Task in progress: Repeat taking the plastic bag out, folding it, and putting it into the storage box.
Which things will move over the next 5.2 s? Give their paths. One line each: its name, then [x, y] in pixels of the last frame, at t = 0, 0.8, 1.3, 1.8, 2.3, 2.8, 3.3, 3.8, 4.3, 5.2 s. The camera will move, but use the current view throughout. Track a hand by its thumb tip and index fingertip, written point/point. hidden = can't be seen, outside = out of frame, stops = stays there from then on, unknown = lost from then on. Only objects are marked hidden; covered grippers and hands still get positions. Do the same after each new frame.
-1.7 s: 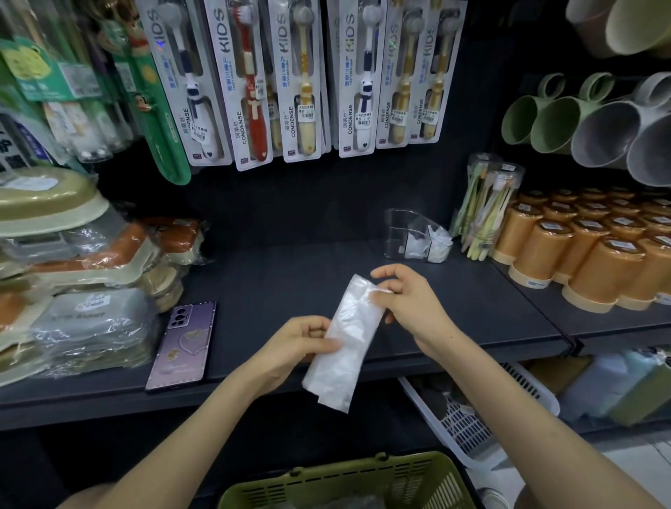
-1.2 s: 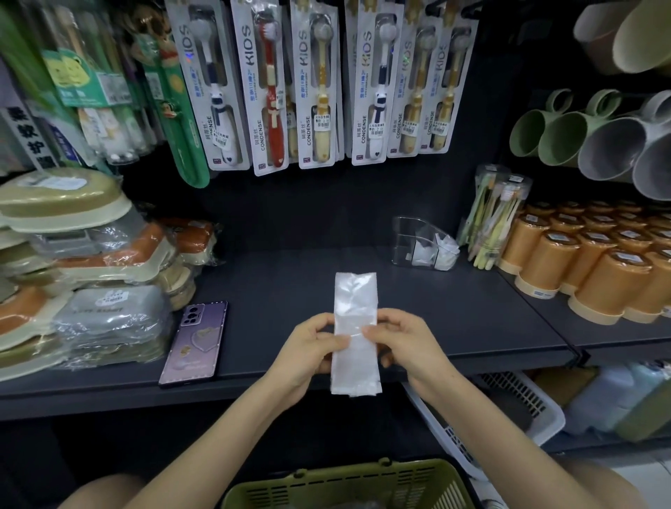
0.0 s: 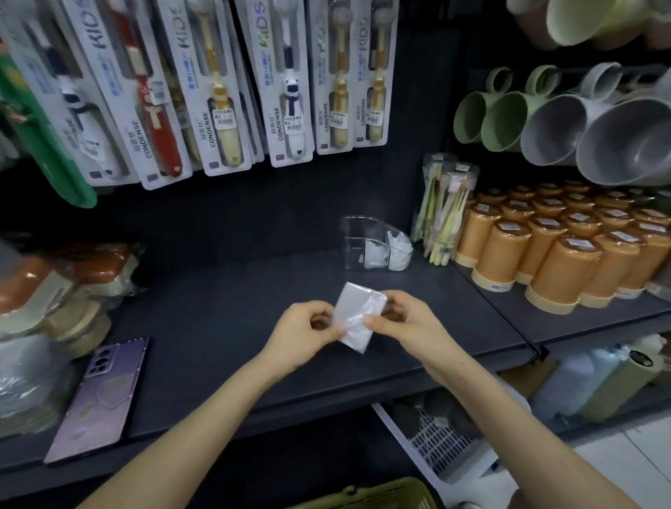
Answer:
folded white plastic bag: [358, 316] [420, 298] [414, 290] [379, 305] [377, 312] [378, 320] [378, 321] [380, 326] [381, 319] [382, 265]
clear plastic storage box: [375, 245] [376, 244] [375, 256] [369, 300] [366, 310] [366, 316] [367, 317] [368, 319] [370, 314] [382, 264]
left hand: [345, 331]/[345, 325] [374, 233]/[342, 220] [370, 268]/[344, 231] [365, 337]/[346, 270] [369, 352]/[339, 279] [369, 357]/[338, 283] [369, 357]/[345, 284] [370, 357]/[348, 288] [372, 352]/[350, 282] [377, 263]/[363, 239]
right hand: [362, 317]/[364, 303] [427, 289]/[435, 300] [423, 283]/[427, 288] [397, 294]/[396, 293] [389, 322]/[402, 308] [381, 305]/[394, 311] [391, 323]/[398, 300] [382, 349]/[385, 318] [378, 342]/[390, 309] [436, 320]/[441, 307]

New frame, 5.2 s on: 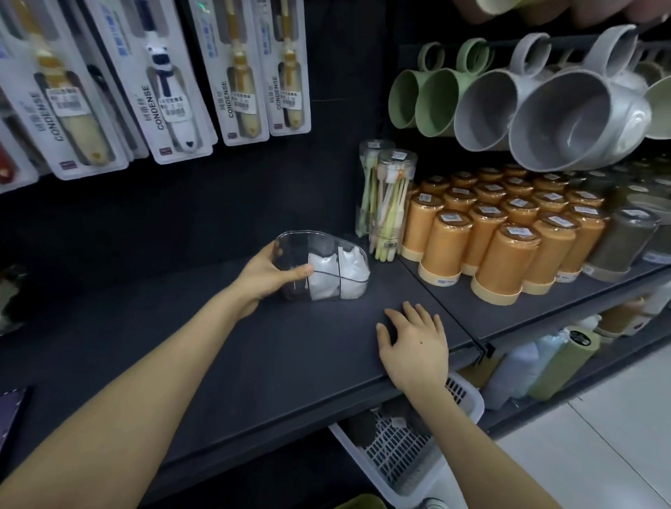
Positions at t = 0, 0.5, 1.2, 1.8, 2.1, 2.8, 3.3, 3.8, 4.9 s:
translucent plastic bag with handles: hidden hidden hidden hidden outside outside outside outside [113, 492]
left hand: [313, 268]/[298, 240] [289, 265]/[259, 240] outside/[109, 496] outside/[113, 486] outside/[112, 485] outside outside outside [44, 422]/[64, 434]
right hand: [382, 324]/[388, 308] [381, 325]/[388, 314] [277, 444]/[295, 400] outside outside outside outside [229, 453]/[231, 469] outside

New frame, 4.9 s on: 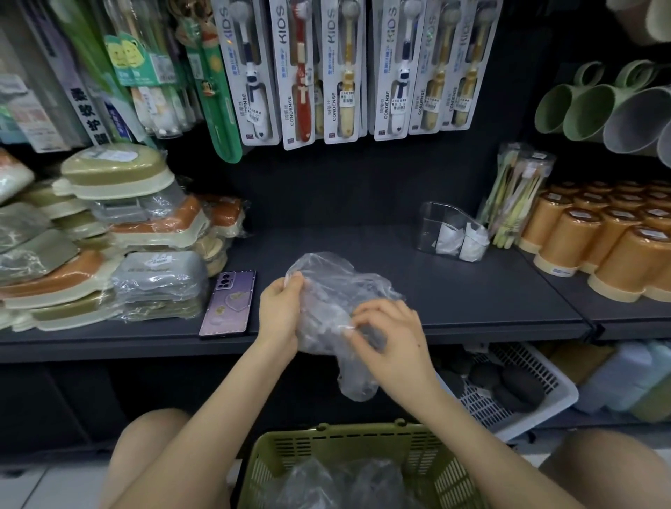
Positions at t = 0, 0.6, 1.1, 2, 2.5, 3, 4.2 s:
translucent plastic bag with handles: [341, 315] [352, 341] [355, 359] [353, 371] [392, 344] [401, 342] [381, 363]
left hand: [301, 275]/[309, 284] [333, 288]/[315, 257] [327, 280]/[334, 279] [347, 277]/[328, 301] [339, 334]/[329, 327] [332, 333]/[330, 336] [301, 314]/[298, 314]
right hand: [345, 328]/[350, 331] [383, 308]/[382, 318] [412, 307]/[401, 286] [349, 318]/[359, 277] [413, 275]/[410, 278] [433, 280]/[439, 288] [432, 286]/[433, 298]

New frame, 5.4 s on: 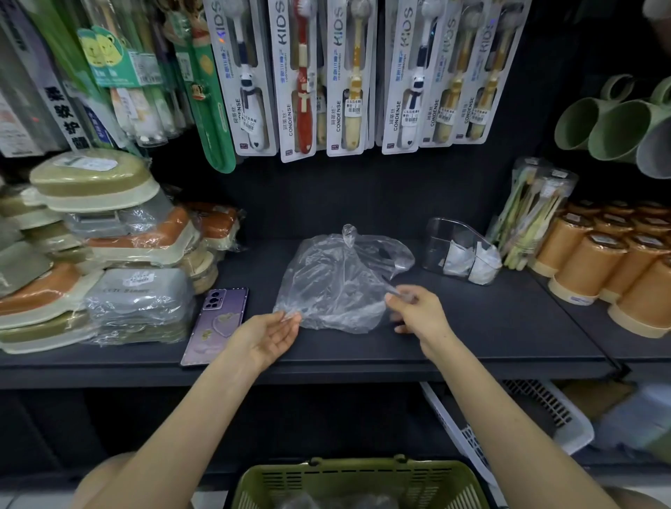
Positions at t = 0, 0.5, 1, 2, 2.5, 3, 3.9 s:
translucent plastic bag with handles: [341, 281] [359, 283] [361, 306] [354, 312] [350, 321] [347, 326] [351, 314]
left hand: [288, 315]/[291, 314] [286, 313]/[283, 311] [303, 346]/[306, 338] [286, 290]/[293, 288] [305, 268]/[308, 268] [288, 262]/[294, 262] [294, 240]/[299, 241]
right hand: [387, 296]/[390, 293] [456, 322]/[453, 293] [483, 342]/[474, 314] [405, 269]/[404, 260] [384, 263]/[386, 266] [414, 288]/[415, 288] [444, 280]/[440, 263]

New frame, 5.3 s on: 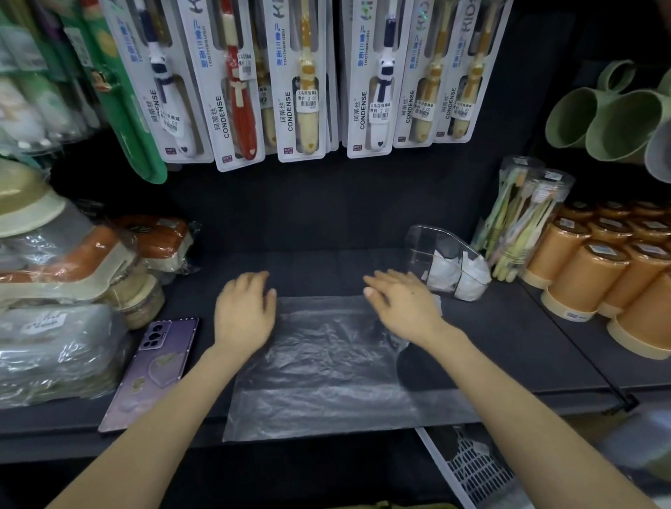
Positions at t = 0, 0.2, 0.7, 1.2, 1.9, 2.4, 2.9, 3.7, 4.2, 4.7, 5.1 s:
translucent plastic bag with handles: [327, 367] [319, 365] [309, 367] [314, 365] [314, 383] [318, 364] [332, 367] [343, 369] [338, 371] [329, 363] [329, 353]
left hand: [274, 288]/[263, 279] [291, 310]/[285, 289] [286, 344]/[290, 301] [287, 354]/[283, 320] [200, 344]/[252, 358] [260, 343]/[255, 335] [286, 378]/[291, 323] [301, 380]/[288, 323] [293, 373]/[298, 332] [273, 406]/[282, 383] [268, 339]/[265, 353]
right hand: [366, 286]/[364, 272] [328, 313]/[329, 296] [311, 339]/[310, 302] [332, 411]/[337, 362] [331, 370]/[343, 375] [332, 347]/[347, 353] [341, 337]/[343, 336] [423, 354]/[423, 323] [371, 382]/[372, 395] [362, 390]/[368, 398] [365, 342]/[368, 354]

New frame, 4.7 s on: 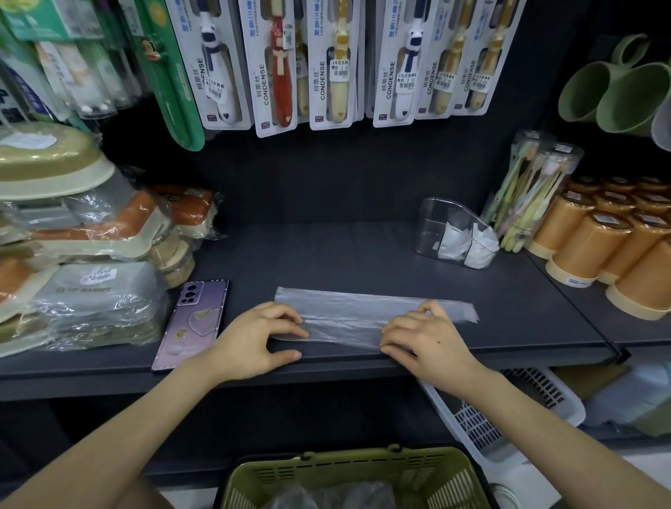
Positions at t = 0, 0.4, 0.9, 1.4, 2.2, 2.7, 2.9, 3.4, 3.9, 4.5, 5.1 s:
translucent plastic bag with handles: [351, 318] [351, 310] [347, 303] [357, 305] [365, 306] [370, 308] [377, 316] [361, 317] [351, 301] [345, 307] [327, 310]
left hand: [303, 352]/[308, 335] [295, 298]/[292, 310] [289, 282]/[277, 300] [328, 296]/[323, 282] [340, 309]/[332, 280] [337, 307]/[329, 276] [339, 304]/[327, 278] [396, 342]/[399, 305] [352, 299]/[365, 297] [343, 280]/[336, 273] [310, 282]/[296, 269]
right hand: [381, 340]/[386, 349] [384, 300]/[386, 310] [382, 297]/[393, 307] [387, 299]/[394, 304] [394, 304]/[393, 283] [440, 305]/[440, 306] [447, 327]/[449, 334] [427, 327]/[429, 325] [370, 296]/[369, 295] [354, 315]/[364, 323] [358, 311]/[356, 305]

